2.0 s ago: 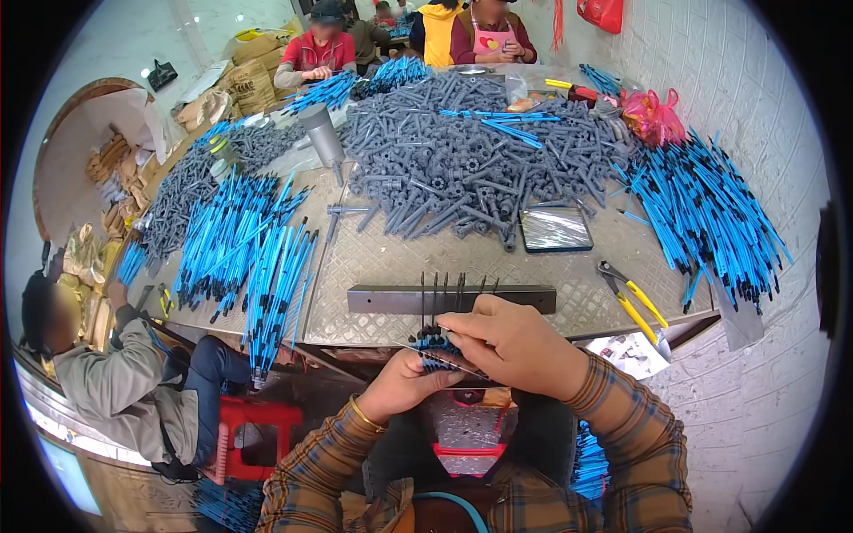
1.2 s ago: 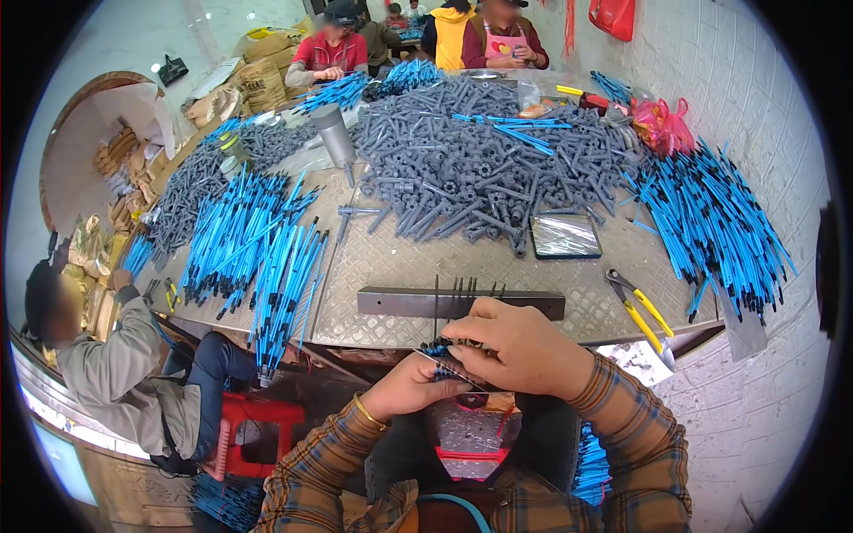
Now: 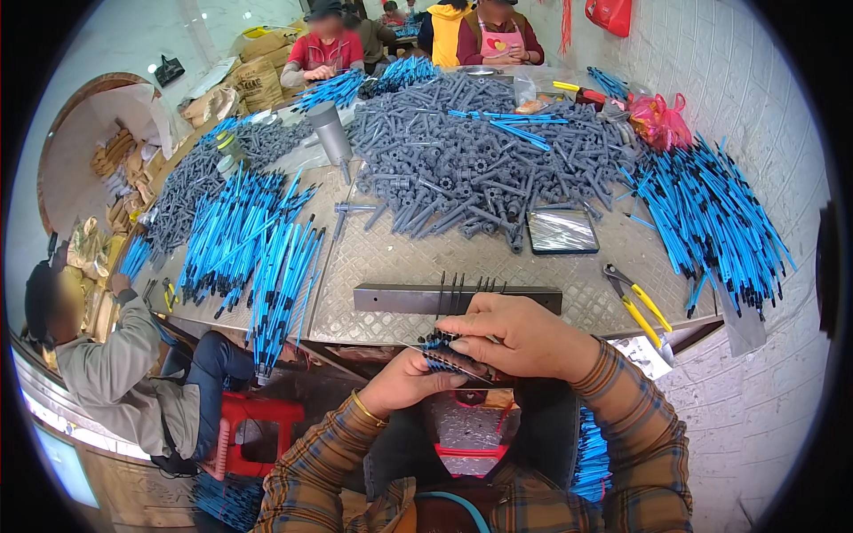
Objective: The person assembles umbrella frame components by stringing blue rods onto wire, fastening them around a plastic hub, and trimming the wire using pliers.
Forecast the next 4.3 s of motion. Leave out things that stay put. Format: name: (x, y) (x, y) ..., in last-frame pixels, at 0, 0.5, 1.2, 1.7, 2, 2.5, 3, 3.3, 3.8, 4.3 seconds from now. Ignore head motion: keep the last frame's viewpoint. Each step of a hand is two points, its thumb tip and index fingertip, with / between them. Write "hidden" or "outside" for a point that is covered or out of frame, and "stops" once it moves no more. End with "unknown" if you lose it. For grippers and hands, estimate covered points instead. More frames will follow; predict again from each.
right hand: (463, 347)/(445, 329) (460, 343)/(445, 330) (457, 340)/(441, 325) (453, 340)/(438, 326) (451, 344)/(438, 331) (449, 337)/(440, 327) (441, 346)/(438, 331) (428, 342)/(436, 330) (428, 315)/(432, 305) (475, 319)/(479, 312)

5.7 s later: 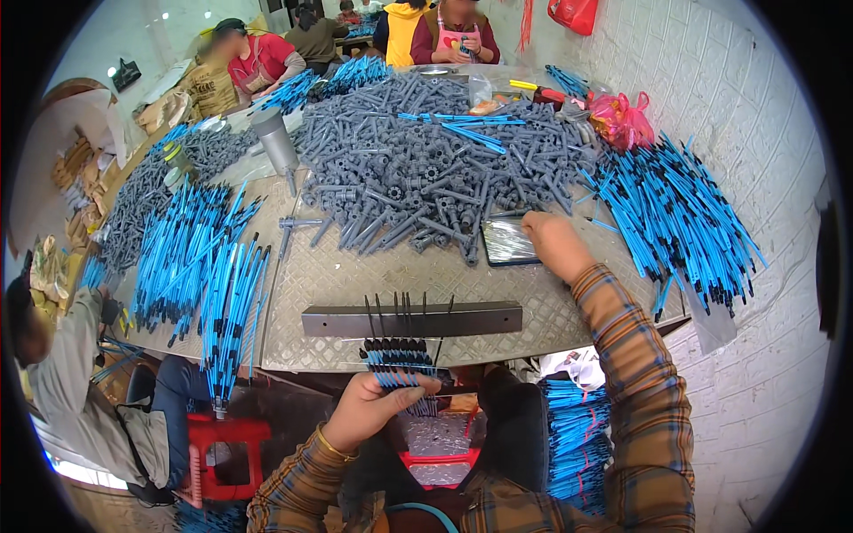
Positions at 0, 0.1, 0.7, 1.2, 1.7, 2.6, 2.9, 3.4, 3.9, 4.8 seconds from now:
thin metal wire: hidden hidden (508, 219) (480, 306) (459, 299) (422, 295) (435, 291) (425, 293) (402, 294) (369, 295)
right hand: (526, 231)/(528, 229) (519, 233)/(522, 230) (525, 233)/(524, 227) (505, 313)/(492, 302) (494, 312)/(475, 298) (454, 306)/(436, 294) (469, 304)/(451, 291) (459, 301)/(441, 292) (427, 300)/(417, 293) (385, 294)/(379, 291)

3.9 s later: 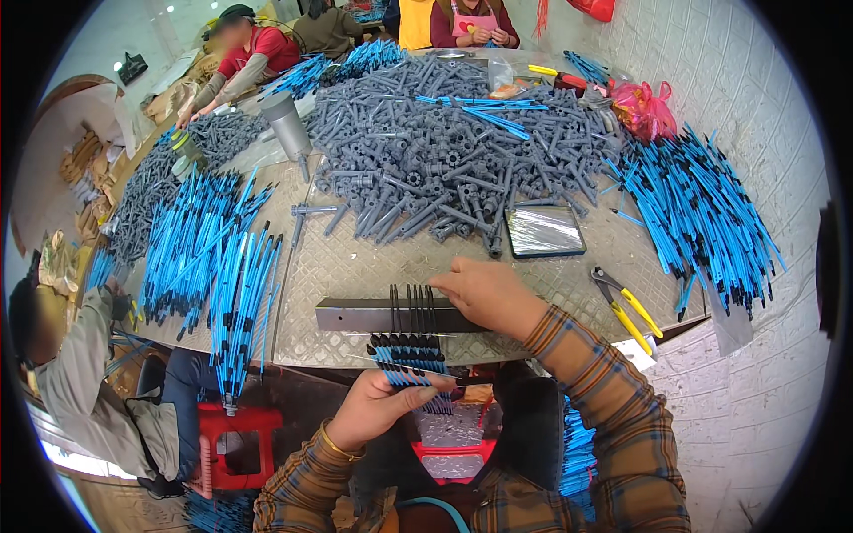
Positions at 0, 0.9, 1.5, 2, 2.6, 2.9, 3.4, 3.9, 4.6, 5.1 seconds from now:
bundle of blue umbrella ribs: (412, 362) (400, 365) (399, 362) (413, 427) (436, 509) (474, 504) (435, 470) (432, 456) (430, 443) (420, 450)
thin metal wire: (421, 285) (386, 287) hidden hidden hidden hidden hidden hidden hidden hidden
left hand: (429, 393)/(442, 383) (408, 397)/(426, 390) (400, 401)/(420, 394) (409, 482)/(428, 472) outside outside (446, 472)/(444, 460) (430, 454)/(434, 443) (382, 434)/(374, 406) (384, 426)/(389, 420)
right hand: (448, 292)/(436, 285) (403, 285)/(396, 282) (438, 323)/(424, 304) (456, 378)/(441, 369) (469, 509)/(440, 489) (466, 516)/(439, 493) (418, 483)/(422, 454) (407, 466)/(411, 447) (417, 437)/(413, 438) (411, 446)/(409, 445)

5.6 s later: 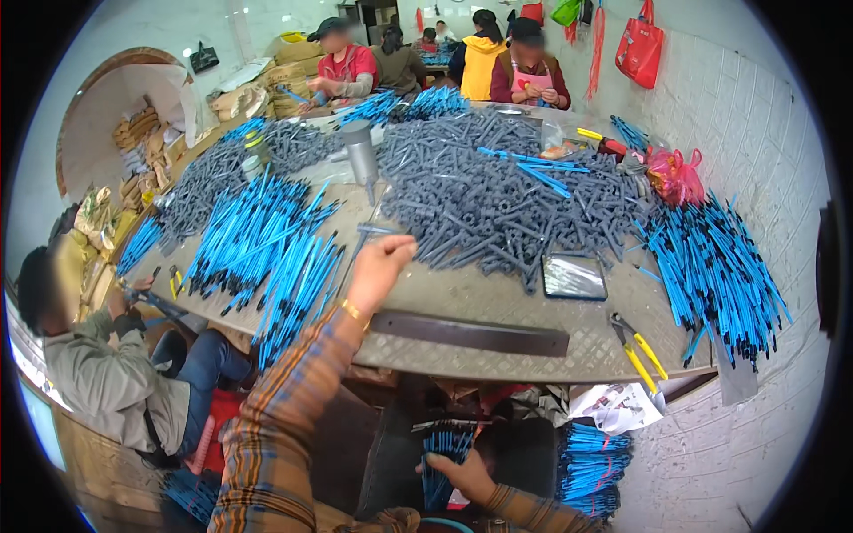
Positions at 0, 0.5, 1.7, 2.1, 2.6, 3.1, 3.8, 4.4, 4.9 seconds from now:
bundle of blue umbrella ribs: (444, 456) (449, 451) (440, 455) (436, 453) (430, 454) stops
gray plastic hub: hidden hidden (383, 206) (399, 398) (404, 409) (397, 417) (399, 413) (404, 420) (411, 419)
left hand: (415, 254)/(413, 246) (427, 229)/(425, 226) (403, 235)/(400, 226) (387, 386)/(395, 377) (393, 398)/(407, 390) (399, 405)/(404, 396) (400, 433)/(408, 403) (404, 436)/(415, 412) (412, 434)/(417, 409)
right hand: (432, 455)/(428, 454) (435, 453)/(430, 454) (427, 456)/(422, 457) (424, 457)/(421, 455) (418, 453)/(416, 453) (414, 453)/(410, 456) (411, 457)/(411, 458) (419, 453)/(414, 459) (425, 448)/(414, 457)

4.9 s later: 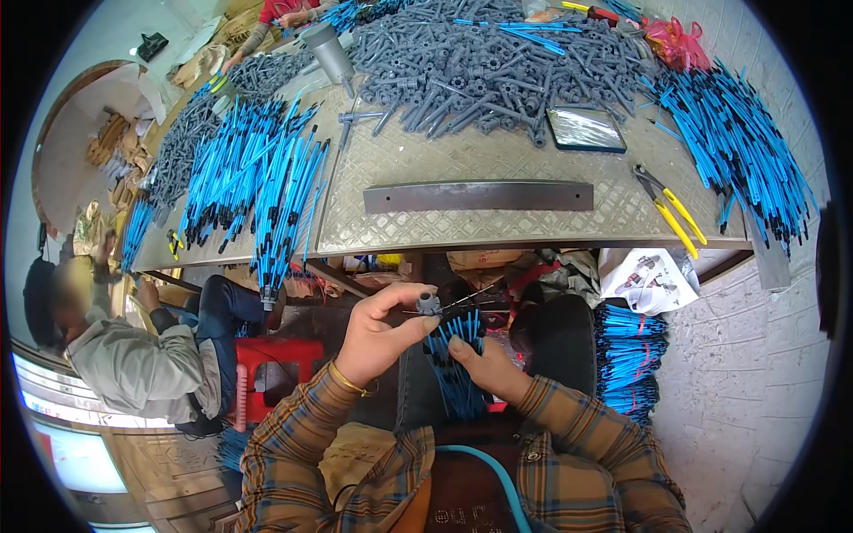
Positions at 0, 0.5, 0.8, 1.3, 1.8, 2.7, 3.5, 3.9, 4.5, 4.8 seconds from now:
bundle of blue umbrella ribs: (457, 354) (459, 355) (461, 356) (457, 355) (471, 357) (476, 358) (488, 359) (498, 356) stops
gray plastic hub: (428, 305) (435, 315) (438, 310) (436, 301) (451, 305) (456, 306) (465, 311) (480, 309) (467, 306) (467, 304)
left hand: (432, 323)/(432, 292) (435, 335)/(444, 301) (434, 322)/(441, 296) (442, 323)/(443, 299) (453, 327)/(460, 300) (461, 330)/(470, 305) (478, 332)/(479, 310) (492, 330)/(494, 307) (478, 327)/(487, 303) (476, 319)/(482, 286)
right hand: (451, 340)/(442, 354) (451, 348)/(442, 359) (453, 349)/(443, 360) (452, 346)/(454, 345) (480, 347)/(466, 338) (476, 354)/(478, 341) (480, 358)/(481, 348) (497, 358)/(505, 341) (492, 350)/(495, 345) (491, 349)/(482, 358)

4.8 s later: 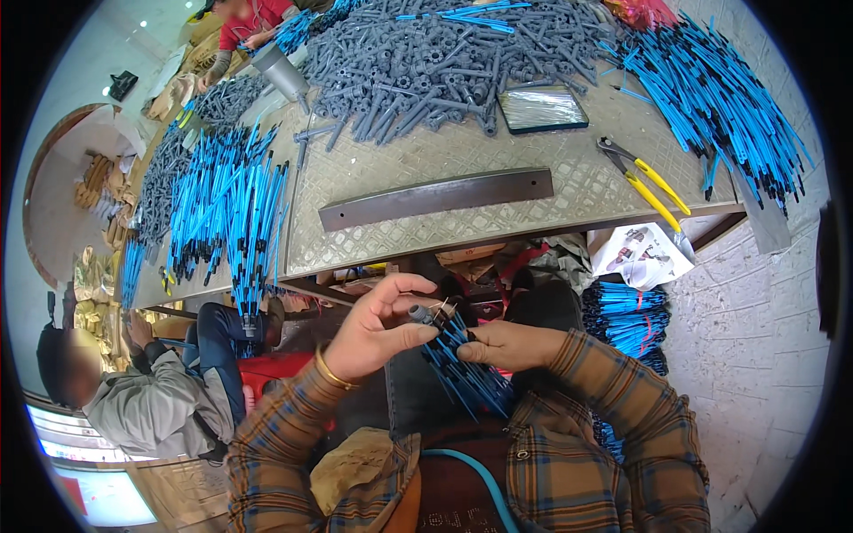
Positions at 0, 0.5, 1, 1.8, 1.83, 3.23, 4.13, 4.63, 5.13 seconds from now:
bundle of blue umbrella ribs: (461, 360) (461, 363) (457, 360) (445, 381) (445, 381) (477, 332) (461, 344) (469, 345) (467, 353)
gray plastic hub: (421, 314) (420, 314) (405, 310) (407, 339) (406, 340) (465, 324) (450, 339) (460, 340) (459, 351)
yellow-handled pliers: (637, 173) (637, 173) (637, 173) (637, 173) (637, 173) (633, 173) (508, 310) (511, 313) (514, 333)
left hand: (431, 329)/(436, 294) (442, 316)/(438, 310) (416, 314)/(430, 305) (439, 337)/(428, 331) (439, 337)/(428, 332) (490, 327)/(478, 325) (474, 342)/(461, 334) (480, 344)/(469, 333) (482, 365)/(470, 344)
right hand: (458, 353)/(457, 360) (450, 352)/(465, 352) (449, 342)/(460, 337) (449, 372)/(460, 357) (449, 372)/(459, 356) (639, 195)/(652, 186) (554, 302)/(542, 287) (556, 312)/(545, 297) (563, 343)/(556, 330)

